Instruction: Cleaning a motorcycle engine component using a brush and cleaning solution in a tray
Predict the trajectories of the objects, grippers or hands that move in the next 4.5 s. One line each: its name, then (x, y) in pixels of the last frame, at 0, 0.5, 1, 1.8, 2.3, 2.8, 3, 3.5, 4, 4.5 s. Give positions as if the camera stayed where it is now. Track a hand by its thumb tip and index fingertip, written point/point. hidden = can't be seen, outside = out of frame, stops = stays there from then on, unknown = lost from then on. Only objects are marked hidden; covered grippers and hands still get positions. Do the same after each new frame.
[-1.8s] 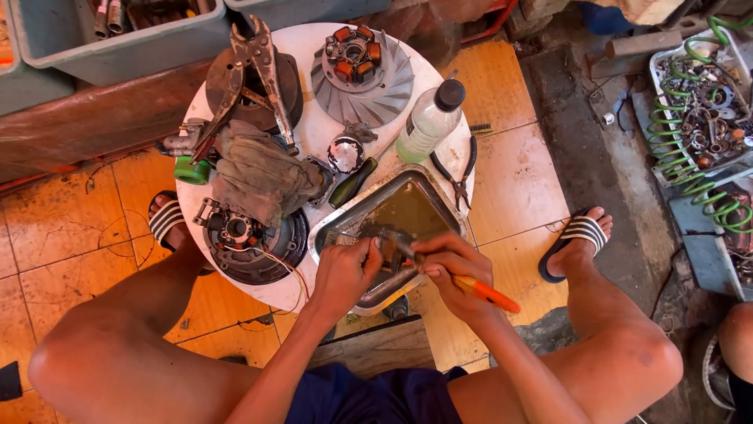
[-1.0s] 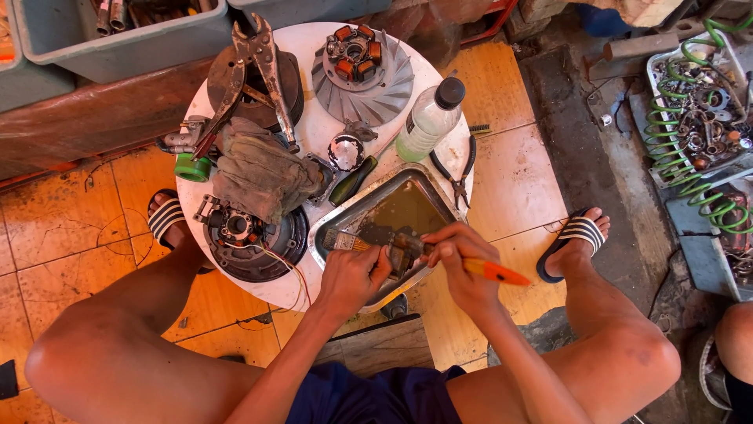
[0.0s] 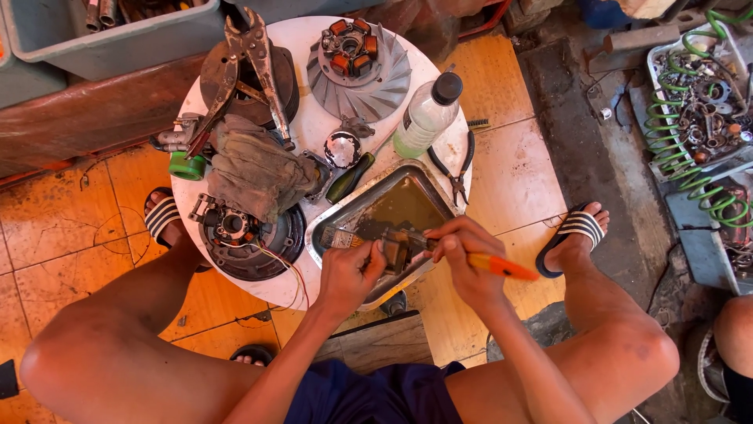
orange and yellow handled paintbrush: (472, 258) (454, 277) (444, 280) (436, 289) (417, 299) (421, 295) (430, 286) (437, 266) (433, 267) (441, 263)
small grey metal carburetor body: (395, 251) (387, 243) (379, 240) (373, 233) (372, 234) (369, 231) (365, 224) (374, 221) stops
left hand: (376, 243)/(371, 274) (369, 234)/(367, 270) (361, 230)/(361, 265) (348, 225)/(353, 263) (351, 227)/(363, 255) (352, 228)/(366, 243) (356, 229)/(365, 240) (380, 244)/(381, 247) stops
right hand: (445, 236)/(433, 263) (423, 258)/(423, 274) (418, 264)/(413, 274) (404, 275)/(404, 284) (378, 296)/(389, 291) (388, 285)/(391, 288) (408, 275)/(399, 276) (412, 253)/(422, 252) (402, 255)/(410, 255) (412, 254)/(416, 255)

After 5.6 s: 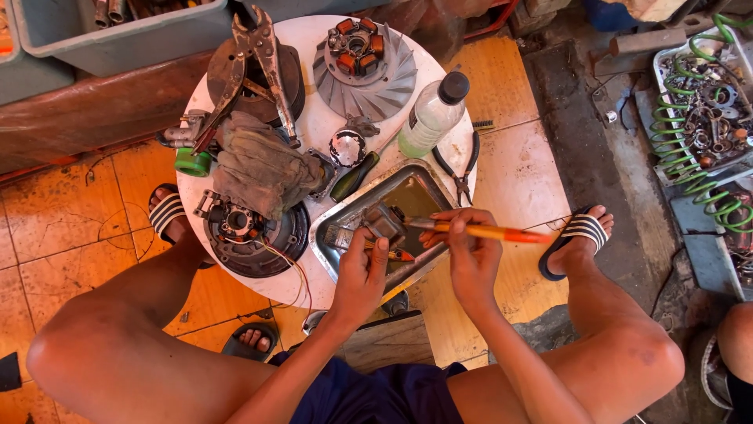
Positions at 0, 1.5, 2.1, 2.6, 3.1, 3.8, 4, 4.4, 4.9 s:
orange and yellow handled paintbrush: (474, 230) (475, 236) (473, 227) (473, 228) (481, 222) (450, 267) (448, 270) (438, 287) (434, 286)
small grey metal carburetor body: (382, 225) (396, 241) (410, 253) (405, 248) (398, 243) (385, 232) (388, 237) stops
left hand: (377, 241)/(386, 245) (385, 243)/(383, 274) (403, 253)/(397, 274) (398, 254)/(400, 269) (391, 252)/(393, 265) (367, 231)/(375, 249) (371, 230)/(380, 251) (369, 231)/(376, 254) (362, 230)/(364, 257)
right hand: (462, 220)/(455, 224) (459, 235)/(450, 236) (458, 225)/(453, 228) (456, 223)/(454, 228) (473, 218)/(462, 221) (424, 264)/(424, 261) (419, 268)/(422, 263) (402, 277)/(407, 274) (404, 267)/(404, 273)

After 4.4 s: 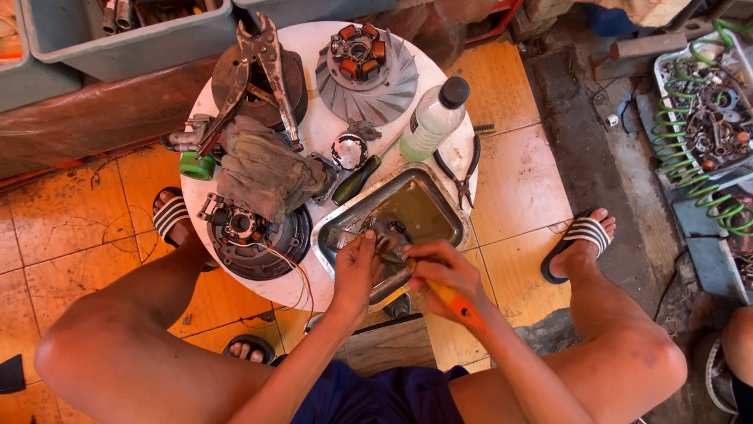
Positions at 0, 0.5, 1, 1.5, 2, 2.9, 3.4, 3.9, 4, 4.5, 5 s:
orange and yellow handled paintbrush: (439, 289) (435, 288) (437, 289) (442, 281) (461, 272) (486, 266) (508, 253) (468, 259) (472, 256) (447, 250) (441, 248)
small grey metal carburetor body: (388, 241) (386, 241) (384, 239) (380, 236) (376, 236) (388, 226) (396, 213) (377, 232) (372, 230) (367, 235) (372, 244)
left hand: (371, 233)/(377, 256) (364, 232)/(365, 259) (360, 229)/(356, 258) (358, 229)/(352, 256) (358, 228)/(350, 254) (371, 216)/(358, 249) (365, 209)/(383, 204) (369, 205)/(373, 213) (360, 205)/(373, 218) (346, 214)/(364, 227) (354, 224)/(361, 253)
right hand: (403, 279)/(408, 276) (405, 269)/(405, 275) (408, 275)/(410, 274) (416, 268)/(419, 265) (439, 267)/(437, 266) (463, 264)/(461, 256) (494, 249)/(479, 244) (447, 262)/(442, 257) (447, 253)/(441, 248) (421, 253)/(419, 247) (421, 247)/(416, 245)

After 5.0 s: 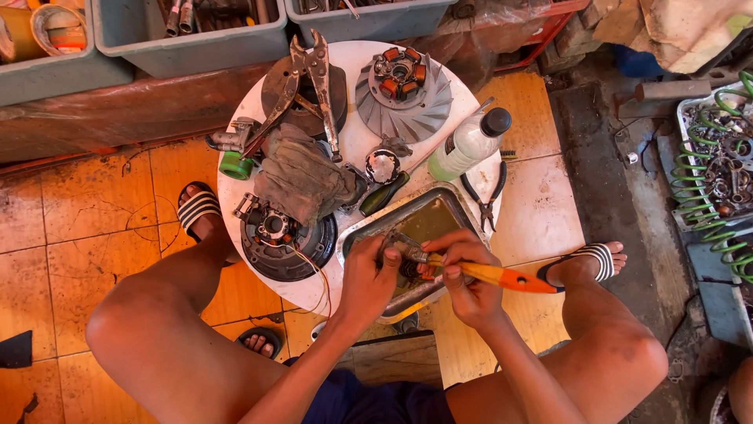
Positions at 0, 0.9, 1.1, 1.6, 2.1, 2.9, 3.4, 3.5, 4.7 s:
orange and yellow handled paintbrush: (475, 270) (489, 263) (486, 274) (482, 277) (488, 277) (462, 306) (457, 307) (459, 291) (467, 290)
left hand: (388, 237)/(390, 266) (372, 229)/(387, 266) (362, 226)/(380, 259) (364, 212)/(405, 245) (363, 209)/(402, 249) (366, 206)/(396, 252) (376, 210)/(407, 237) (376, 213)/(406, 244) (379, 227)/(402, 251)
right hand: (457, 266)/(449, 264) (469, 263)/(458, 261) (457, 271)/(451, 266) (454, 277)/(449, 272) (459, 271)/(454, 267) (433, 301)/(429, 292) (428, 302)/(423, 296) (434, 288)/(431, 282) (437, 283)/(433, 278)

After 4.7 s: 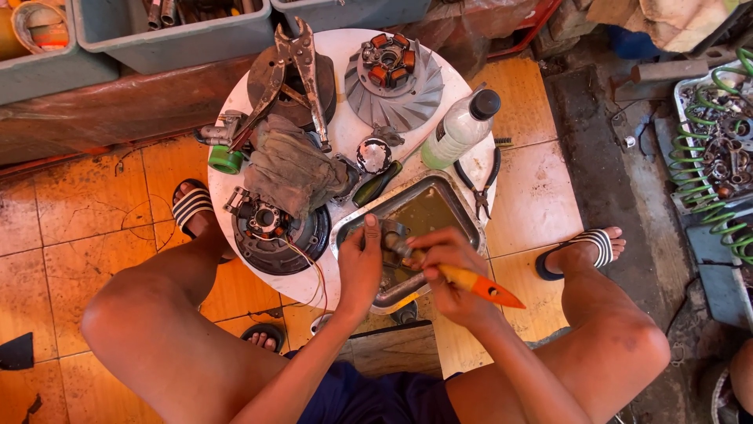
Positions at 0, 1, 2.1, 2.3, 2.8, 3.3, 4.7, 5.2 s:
orange and yellow handled paintbrush: (456, 276) (463, 268) (441, 266) (446, 263) (455, 261) (459, 260) (457, 258) (464, 255)
small grey metal carburetor body: (392, 244) (395, 243) (375, 243) (378, 244) (384, 245) (386, 248) (389, 253) (393, 260)
left hand: (370, 216)/(395, 240) (367, 225)/(390, 250) (358, 216)/(374, 233) (368, 212)/(376, 239) (372, 216)/(386, 241) (378, 216)/(388, 242) (381, 221)/(391, 248) (389, 231)/(397, 249)
right hand: (426, 270)/(423, 264) (430, 261)/(428, 259) (411, 260)/(412, 256) (417, 258)/(417, 256) (425, 259)/(423, 259) (431, 258)/(426, 256) (424, 259)/(425, 256) (432, 254)/(433, 252)

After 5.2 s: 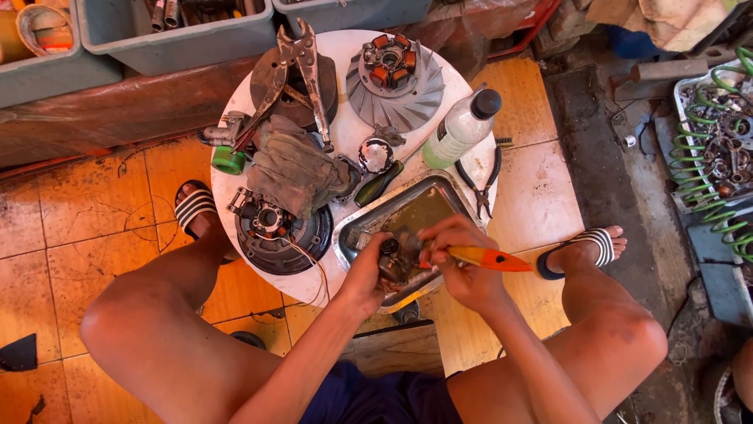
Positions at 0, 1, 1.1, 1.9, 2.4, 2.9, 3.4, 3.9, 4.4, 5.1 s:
orange and yellow handled paintbrush: (466, 253) (463, 248) (454, 260) (453, 258) (454, 260) (447, 263) (450, 237) (440, 237) (464, 246) (474, 260)
small grey metal carburetor body: (395, 259) (387, 252) (386, 251) (382, 249) (384, 251) (383, 250) (375, 249) (376, 253) (390, 248) (387, 242)
left hand: (391, 230)/(399, 249) (382, 224)/(389, 252) (381, 220)/(391, 247) (376, 218)/(385, 245) (378, 220)/(386, 246) (377, 222)/(382, 247) (370, 223)/(378, 239) (359, 232)/(376, 248) (370, 227)/(389, 249) (379, 217)/(381, 233)
right hand: (434, 253)/(435, 251) (431, 249)/(427, 249) (419, 259)/(422, 253) (426, 256)/(426, 252) (422, 259)/(422, 255) (417, 264)/(417, 260) (425, 241)/(418, 242) (415, 244)/(408, 247) (441, 244)/(435, 243) (449, 257)/(442, 255)

